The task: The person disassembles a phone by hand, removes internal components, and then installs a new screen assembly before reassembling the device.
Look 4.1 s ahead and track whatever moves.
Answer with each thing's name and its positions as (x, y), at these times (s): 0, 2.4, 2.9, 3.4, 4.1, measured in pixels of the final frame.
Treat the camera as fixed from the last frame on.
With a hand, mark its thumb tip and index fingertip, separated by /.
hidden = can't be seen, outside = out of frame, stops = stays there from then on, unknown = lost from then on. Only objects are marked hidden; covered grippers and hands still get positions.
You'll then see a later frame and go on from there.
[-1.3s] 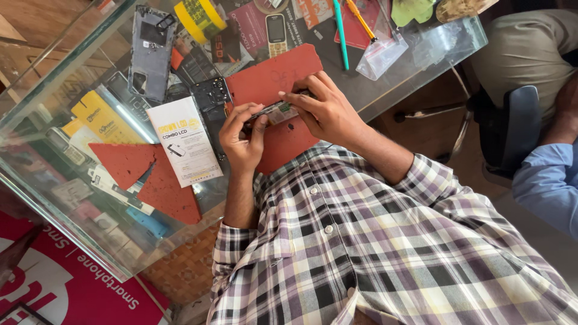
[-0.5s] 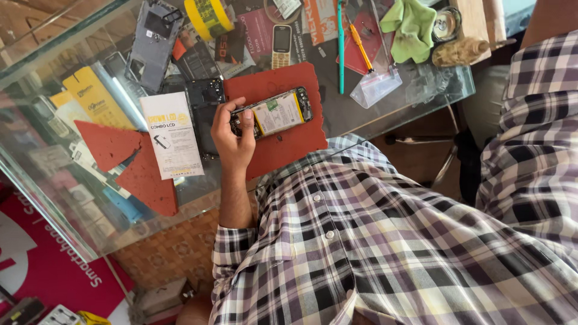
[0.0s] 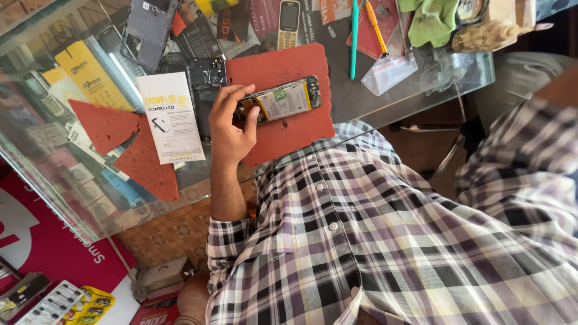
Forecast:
opened smartphone with exposed battery: (278, 102) hidden (189, 100) (247, 88) (245, 114)
red rectangular work mat: (278, 104) (196, 124) (192, 124) (224, 123) (238, 116)
left hand: (255, 108)/(250, 87) (230, 157)/(204, 133) (227, 164)/(203, 136) (219, 154)/(196, 132) (263, 130)/(241, 93)

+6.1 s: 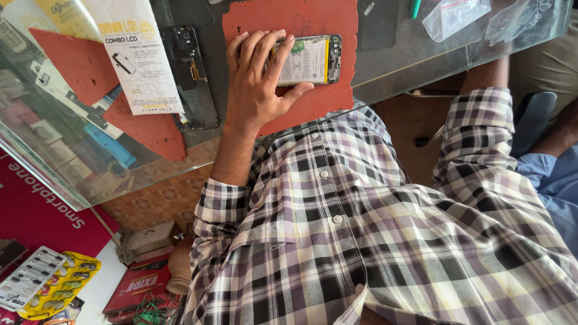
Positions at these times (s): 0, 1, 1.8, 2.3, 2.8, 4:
opened smartphone with exposed battery: (294, 60) (289, 61) (286, 65) (286, 67) (285, 70) (306, 65)
red rectangular work mat: (291, 65) (291, 65) (291, 65) (291, 65) (291, 65) (313, 67)
left hand: (315, 85)/(290, 39) (312, 85)/(285, 41) (308, 90)/(281, 43) (305, 91)/(278, 45) (304, 94)/(276, 47) (289, 102)/(268, 53)
right hand: (467, 5)/outside (444, 24)/(448, 9) unknown

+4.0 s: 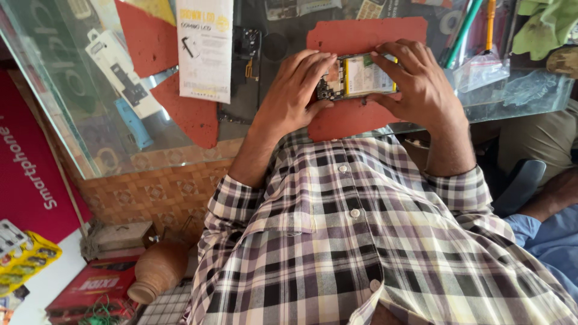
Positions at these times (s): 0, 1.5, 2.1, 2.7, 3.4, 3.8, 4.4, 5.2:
opened smartphone with exposed battery: (359, 76) (367, 74) (374, 65) (367, 85) (398, 65) (408, 79) (361, 102) (340, 101)
left hand: (333, 107)/(333, 58) (343, 83)/(353, 69) (329, 85)/(323, 20) (361, 80)/(348, 40) (407, 86)/(377, 12) (413, 88)/(401, 5) (348, 124)/(373, 73) (344, 114)/(346, 87)
right hand: (371, 100)/(376, 55) (383, 86)/(379, 69) (391, 64)/(378, 63) (395, 73)/(360, 83) (400, 102)/(418, 71) (398, 117)/(425, 82) (372, 114)/(369, 93) (361, 98)/(356, 90)

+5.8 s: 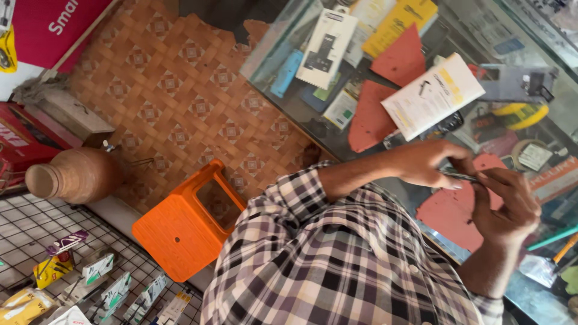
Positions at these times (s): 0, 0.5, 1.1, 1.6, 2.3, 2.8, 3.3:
opened smartphone with exposed battery: (462, 175) (475, 161) outside outside (566, 188) (569, 169) (554, 169)
white Combo LCD box: (433, 97) (433, 97) (439, 78) (491, 73) (480, 39) stops
left hand: (457, 188)/(468, 176) (474, 175)/(486, 160) (422, 141)/(439, 94) (483, 161)/(503, 124) (552, 181)/(569, 182) (550, 170)/(575, 167) (533, 182)/(565, 172)
right hand: (478, 178)/(482, 179) (495, 165)/(497, 163) outside outside (545, 253)/(554, 247) (558, 204)/(572, 204) unknown

